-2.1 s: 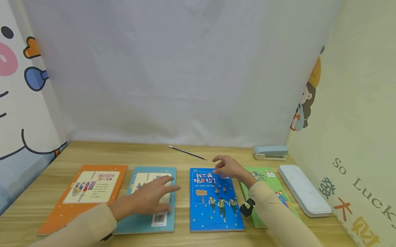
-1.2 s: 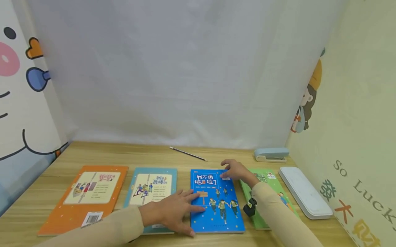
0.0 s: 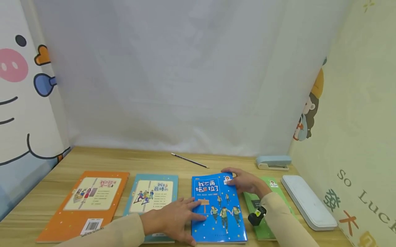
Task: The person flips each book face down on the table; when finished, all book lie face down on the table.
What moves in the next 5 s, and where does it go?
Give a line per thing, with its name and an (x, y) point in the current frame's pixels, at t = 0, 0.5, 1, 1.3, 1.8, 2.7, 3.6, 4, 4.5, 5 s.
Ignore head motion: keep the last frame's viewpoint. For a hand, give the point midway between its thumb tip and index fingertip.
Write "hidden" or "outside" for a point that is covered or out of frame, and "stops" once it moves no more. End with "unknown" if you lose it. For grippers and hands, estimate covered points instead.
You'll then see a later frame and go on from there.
bright blue book: (217, 207) (218, 206) (218, 200) (218, 193) (212, 184) (211, 175) (216, 166) (216, 163) (214, 162) (209, 166)
left hand: (201, 225) (201, 225) (204, 217) (211, 209) (225, 203) (222, 187) (210, 176) (206, 170) (202, 162) (196, 159)
right hand: (221, 173) (220, 170) (223, 164) (227, 160) (228, 156) (228, 152) (225, 148) (225, 144) (229, 147) (225, 150)

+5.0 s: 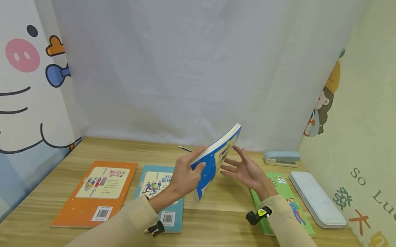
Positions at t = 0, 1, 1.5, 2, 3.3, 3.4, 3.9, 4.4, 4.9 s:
bright blue book: (217, 161) (213, 163) (215, 166) (211, 175) (215, 171) (216, 172) (219, 176) (220, 179) (219, 188)
left hand: (204, 153) (197, 149) (199, 150) (205, 154) (201, 158) (201, 159) (202, 164) (204, 167) (202, 178)
right hand: (232, 145) (226, 154) (228, 158) (227, 159) (231, 159) (231, 160) (232, 165) (233, 170) (231, 175)

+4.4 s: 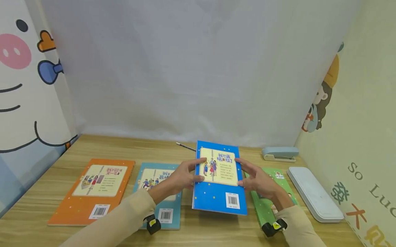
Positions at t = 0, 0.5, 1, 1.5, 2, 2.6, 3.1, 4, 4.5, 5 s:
bright blue book: (218, 176) (217, 185) (214, 195) stops
left hand: (202, 164) (200, 175) (199, 187) (201, 187) (201, 187) (201, 187) (201, 187) (224, 187) (245, 198) (259, 209)
right hand: (231, 167) (229, 172) (226, 179) (226, 181) (225, 182) (227, 182) (228, 180) (260, 171) (268, 171) (268, 170)

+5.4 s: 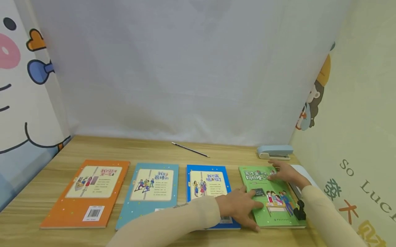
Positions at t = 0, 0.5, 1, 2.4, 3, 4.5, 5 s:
green book: (270, 196) (270, 196) (269, 195) (272, 193) (273, 187) (267, 163) (265, 160)
left hand: (257, 212) (258, 213) (257, 213) (256, 212) (256, 208) (276, 177) (268, 171)
right hand: (261, 167) (260, 164) (262, 160) (267, 161) (268, 152) (282, 137) (280, 135)

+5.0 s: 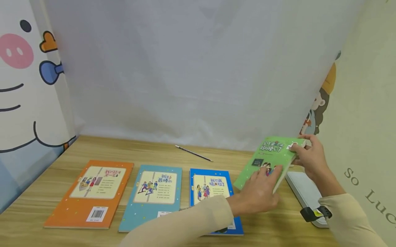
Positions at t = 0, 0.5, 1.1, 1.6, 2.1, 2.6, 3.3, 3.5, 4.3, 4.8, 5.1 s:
green book: (270, 165) (270, 162) (274, 156) (276, 155) (273, 153) (274, 154) (270, 160) (269, 161) (270, 167) (268, 172) (268, 172)
left hand: (272, 176) (267, 173) (261, 170) (257, 166) (254, 162) (254, 162) (250, 161) (249, 159) (247, 156) (245, 158) (243, 158)
right hand: (284, 141) (281, 140) (280, 139) (277, 135) (287, 137) (287, 137) (290, 140) (293, 141) (283, 152) stops

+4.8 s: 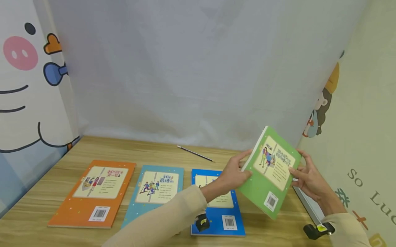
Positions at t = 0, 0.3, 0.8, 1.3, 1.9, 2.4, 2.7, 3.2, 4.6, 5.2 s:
green book: (270, 172) (270, 172) (265, 177) (263, 177) (262, 173) (262, 172) (263, 172) (267, 179) (271, 198) (272, 200)
left hand: (246, 158) (245, 159) (248, 154) (248, 159) (245, 155) (244, 155) (246, 156) (247, 165) (249, 188) (251, 190)
right hand: (284, 156) (285, 156) (280, 157) (279, 155) (281, 162) (279, 166) (279, 167) (281, 171) (279, 187) (278, 190)

